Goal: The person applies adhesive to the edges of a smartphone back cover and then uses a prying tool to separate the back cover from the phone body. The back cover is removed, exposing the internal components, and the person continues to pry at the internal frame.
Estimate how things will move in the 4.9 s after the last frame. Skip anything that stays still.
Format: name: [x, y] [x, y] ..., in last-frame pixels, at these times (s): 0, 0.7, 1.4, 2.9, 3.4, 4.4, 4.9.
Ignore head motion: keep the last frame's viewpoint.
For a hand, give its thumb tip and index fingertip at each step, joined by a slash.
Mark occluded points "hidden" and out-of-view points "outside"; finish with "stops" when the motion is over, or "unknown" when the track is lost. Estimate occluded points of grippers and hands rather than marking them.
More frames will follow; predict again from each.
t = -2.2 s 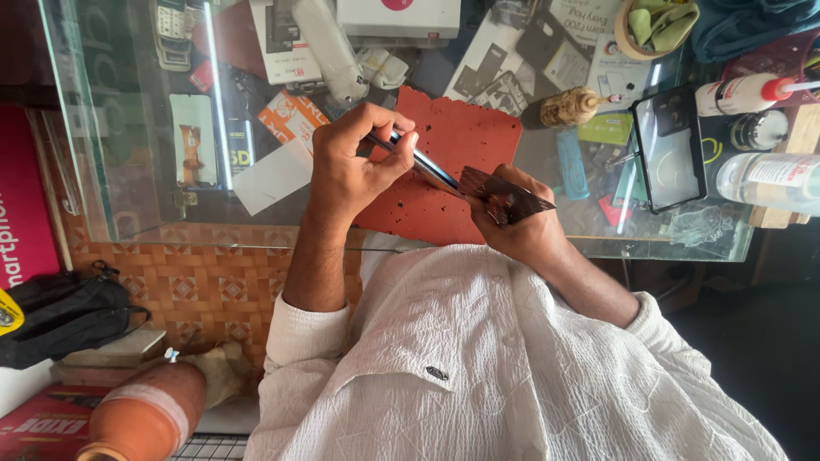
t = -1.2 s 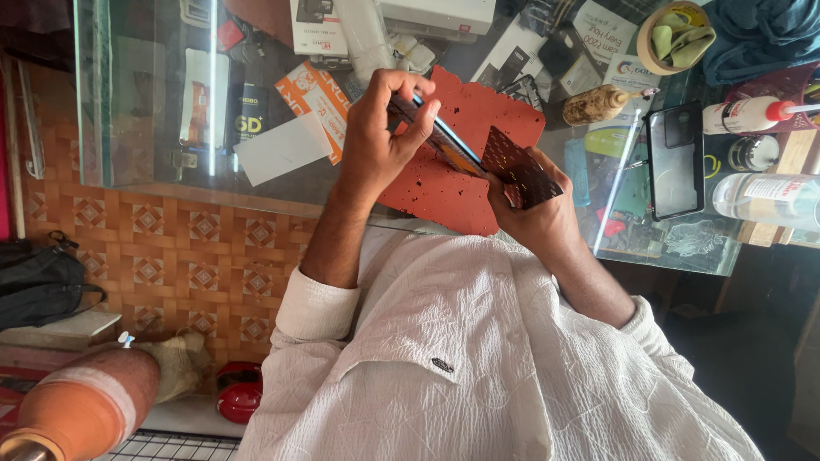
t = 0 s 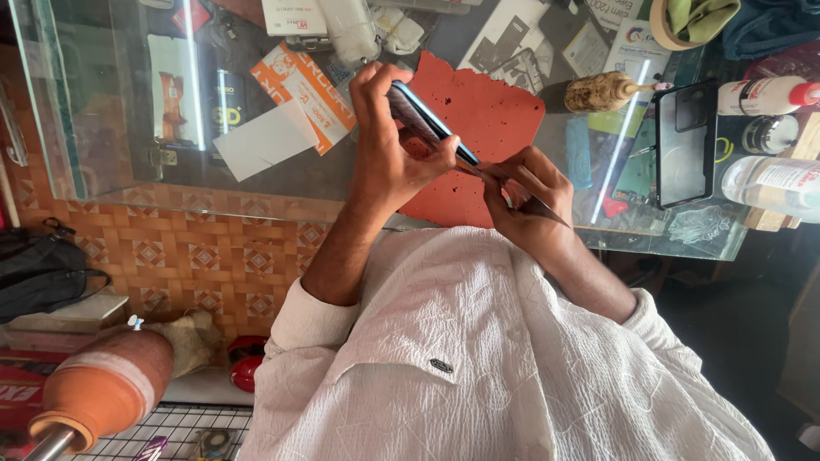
blue smartphone body: [434, 124] [426, 122] [426, 124] [477, 153] [469, 127] [479, 124] [464, 108]
patterned phone back cover: [420, 127] [413, 127] [414, 126] hidden hidden hidden [447, 145]
black dotted plastic sheet: [532, 202] [516, 197] [546, 205] [550, 238] [577, 215] [643, 152] [616, 149]
left hand: [451, 139]/[403, 68] [440, 126]/[385, 61] [443, 124]/[384, 55] [506, 161]/[468, 136] [502, 153]/[466, 131] [506, 140]/[488, 135] [496, 145]/[464, 127]
right hand: [488, 177]/[485, 165] [485, 177]/[486, 167] [471, 177]/[491, 180] [508, 187]/[519, 172] [516, 158]/[519, 147] [512, 145]/[523, 132] [492, 144]/[503, 129]

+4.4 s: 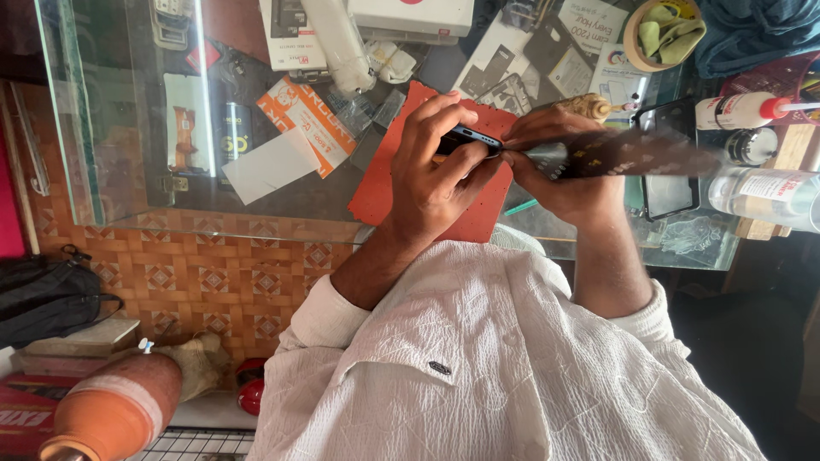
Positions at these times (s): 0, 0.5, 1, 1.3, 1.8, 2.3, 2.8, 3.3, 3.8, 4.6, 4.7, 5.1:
blue smartphone body: [471, 138] [456, 125] [444, 123] [443, 119] [437, 119] [437, 120] [432, 115] [435, 111] [434, 110] [436, 114] [435, 114] [429, 110]
patterned phone back cover: hidden [442, 159] [436, 143] [433, 140] [431, 143] [428, 142] [424, 132] [426, 129] [426, 130] [426, 133] [425, 133] [421, 126]
black dotted plastic sheet: [615, 154] [595, 154] [581, 151] [576, 149] [565, 156] [550, 158] [490, 114] stops
crusty beige glue bottle: [580, 109] [580, 109] [580, 109] [580, 109] [580, 109] [580, 109] [580, 109] [564, 127] [563, 156] [554, 158] [553, 159] [575, 122]
left hand: [498, 152]/[480, 148] [487, 157]/[457, 141] [473, 132]/[439, 129] [468, 129]/[437, 129] [462, 129]/[435, 131] [457, 130]/[427, 133] [432, 95]/[404, 114] [436, 86]/[408, 98] [438, 90]/[415, 102] [439, 99]/[418, 106] [436, 99]/[415, 106] [441, 92]/[399, 99]
right hand: [503, 157]/[512, 144] [486, 157]/[495, 142] [472, 155]/[480, 143] [468, 155]/[478, 144] [463, 157]/[468, 142] [461, 164]/[465, 146] [515, 151]/[544, 140] [550, 138]/[575, 98] [534, 174]/[562, 139] [522, 174]/[553, 141] [520, 176]/[552, 143] [565, 151]/[602, 121]

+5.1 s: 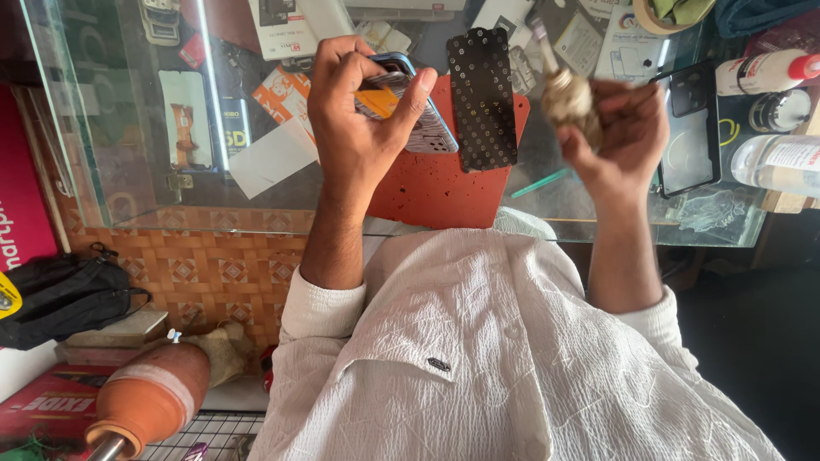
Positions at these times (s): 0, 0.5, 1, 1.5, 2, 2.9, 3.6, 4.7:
blue smartphone body: [416, 99] [412, 101] [433, 158] [451, 190] [457, 189] [457, 184] [451, 185] [437, 193]
patterned phone back cover: [409, 117] [405, 119] [423, 179] [436, 210] [440, 209] [440, 210] [436, 208] [433, 235]
black dotted plastic sheet: [482, 99] [482, 99] [484, 120] [528, 133] [572, 134] [574, 138] [555, 165] [515, 209]
crusty beige glue bottle: [570, 106] [603, 41] stops
left hand: [428, 79]/[384, 88] [412, 79]/[378, 86] [428, 124]/[406, 130] [449, 170]/[424, 171] [457, 177]/[437, 166] [450, 187]/[437, 168] [452, 180]/[430, 174] [432, 215]/[419, 191]
right hand: [567, 135]/[608, 100] [568, 88]/[614, 71] [493, 123]/[524, 108] [509, 188]/[517, 145] [498, 197]/[502, 179] [492, 211]/[491, 198] [486, 234]/[488, 209] [482, 262]/[484, 229]

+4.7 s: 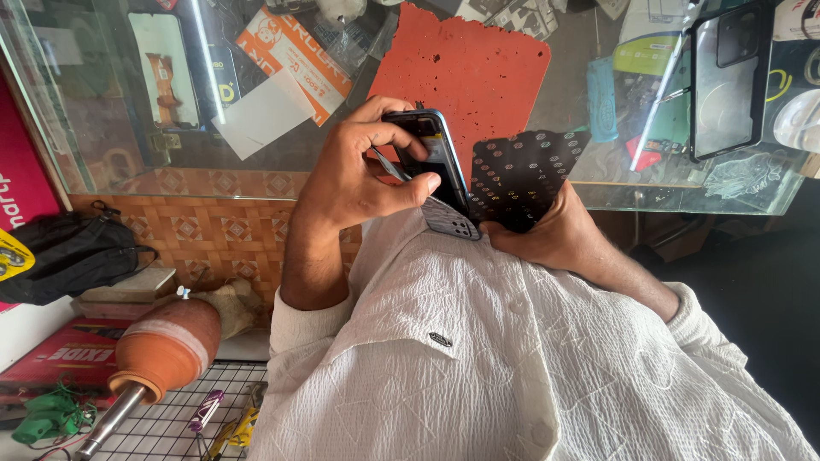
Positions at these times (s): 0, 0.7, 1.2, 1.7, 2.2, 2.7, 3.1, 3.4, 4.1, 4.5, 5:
blue smartphone body: [437, 159] [415, 89] [433, 68] [439, 64] [470, 87] [486, 101] [474, 106] [515, 135] [510, 131] [511, 110] [525, 118]
patterned phone back cover: [433, 205] [397, 120] [418, 109] [435, 117] [465, 141] [477, 156] [469, 153] [491, 179] [492, 157] [490, 130] [498, 140]
black dotted plastic sheet: [523, 177] [634, 154] [595, 146] [575, 154] [548, 173] [673, 130] [567, 79] [582, 58] stops
left hand: [431, 184]/[417, 156] [405, 118]/[389, 95] [431, 115]/[406, 76] [441, 128]/[412, 70] [463, 167]/[455, 94] [491, 180]/[479, 106] [484, 175]/[469, 108] [514, 193]/[499, 145] [485, 107]/[468, 17] [507, 165]/[480, 41] [507, 176]/[495, 56]
right hand: [486, 233]/[489, 198] [525, 150]/[533, 143] [519, 108]/[526, 99] [516, 116]/[521, 102] [525, 123]/[525, 108] [581, 99]/[584, 90] [548, 165]/[603, 124] [508, 145]/[515, 106] [525, 177]/[534, 120] [521, 142]/[531, 74] [534, 137]/[540, 106]

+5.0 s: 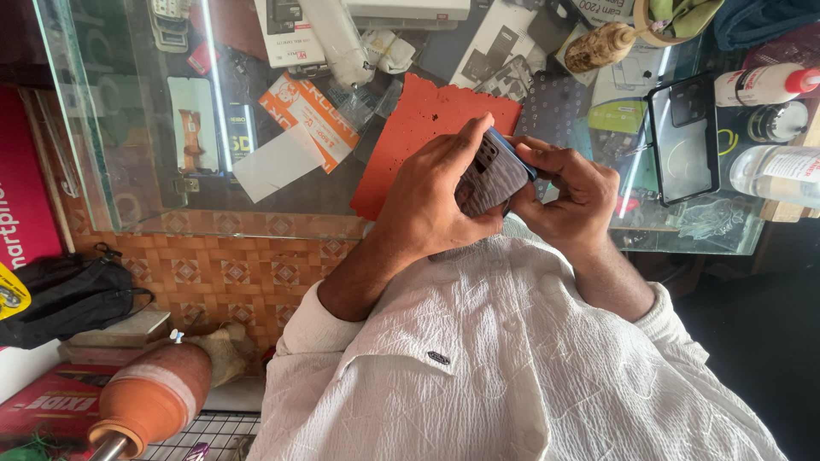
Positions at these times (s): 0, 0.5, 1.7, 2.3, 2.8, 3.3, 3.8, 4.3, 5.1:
blue smartphone body: [512, 160] [515, 160] [542, 175] [559, 171] [554, 181] [529, 204] [537, 169] [456, 174] [478, 148]
patterned phone back cover: [489, 178] [488, 178] [500, 190] [526, 186] [515, 198] [496, 199] [345, 131] [341, 104] [342, 122]
black dotted plastic sheet: [557, 115] [557, 115] [557, 115] [557, 115] [557, 115] [557, 115] [557, 115] [557, 115] [578, 125]
left hand: [498, 210]/[486, 108] [495, 208]/[487, 109] [495, 227]/[512, 124] [515, 228]/[506, 146] [506, 251]/[506, 163] [475, 243]/[500, 191] [341, 129]/[357, 96] [382, 133]/[361, 117] [485, 185]/[448, 114]
right hand: [521, 177]/[525, 150] [520, 173]/[530, 160] [525, 167]/[533, 150] [555, 174]/[532, 133] [537, 175]/[533, 155] [525, 179]/[524, 165] [593, 114]/[589, 114] [491, 130]/[488, 125] [555, 139]/[581, 118]

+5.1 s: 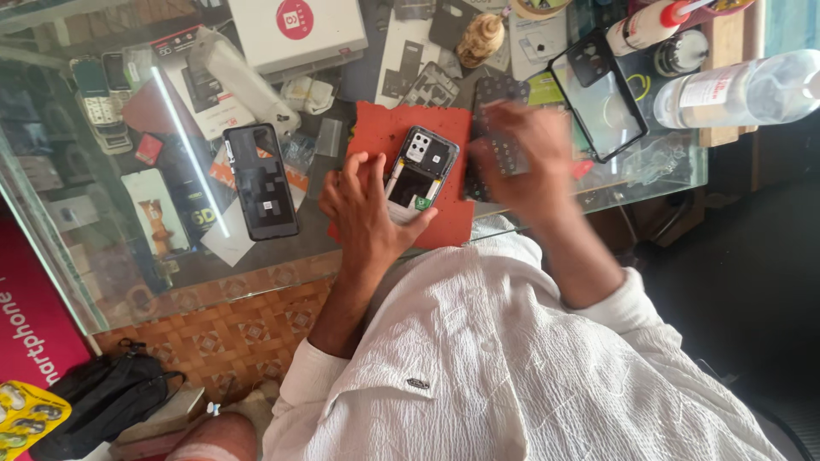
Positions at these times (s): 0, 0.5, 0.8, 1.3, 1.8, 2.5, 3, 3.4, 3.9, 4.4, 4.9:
blue smartphone body: [419, 175] [374, 169] [372, 164] [422, 169] [424, 175] [434, 184] [444, 191] [452, 208] [461, 176] stops
patterned phone back cover: [260, 181] [260, 181] [260, 181] [260, 181] [260, 181] [260, 181] [260, 181] [260, 181] [260, 181] [279, 188] [320, 157]
black dotted plastic sheet: [496, 134] [466, 137] [466, 137] [466, 137] [466, 137] [517, 123] [504, 124] [458, 135] stops
crusty beige glue bottle: [480, 41] [480, 41] [480, 41] [480, 41] [480, 41] [480, 41] [480, 41] [491, 25] [479, 24] stops
red rubber work mat: [406, 175] [406, 175] [406, 175] [406, 175] [406, 175] [406, 175] [440, 183] [442, 185] [436, 180] stops
small orange screwdriver: hidden hidden hidden hidden hidden hidden hidden [533, 2] [480, 113] [477, 103] [493, 165]
left hand: [437, 207]/[380, 153] [390, 259]/[340, 159] [411, 235]/[338, 159] [454, 216]/[392, 173] [441, 198]/[390, 151] [448, 232]/[386, 157] [445, 233]/[403, 149] [445, 247]/[414, 151] [460, 209]/[414, 149] [345, 193]/[314, 165] [357, 149]/[342, 131]
right hand: [483, 150]/[496, 127] [717, 3]/[726, 2] [713, 4]/outside [765, 11]/outside [768, 35]/[770, 13] [479, 161]/[516, 118] [513, 145]/[524, 98] [480, 46]/[512, 4] [490, 104]/[500, 98] [469, 113]/[492, 89] [479, 177]/[512, 153]

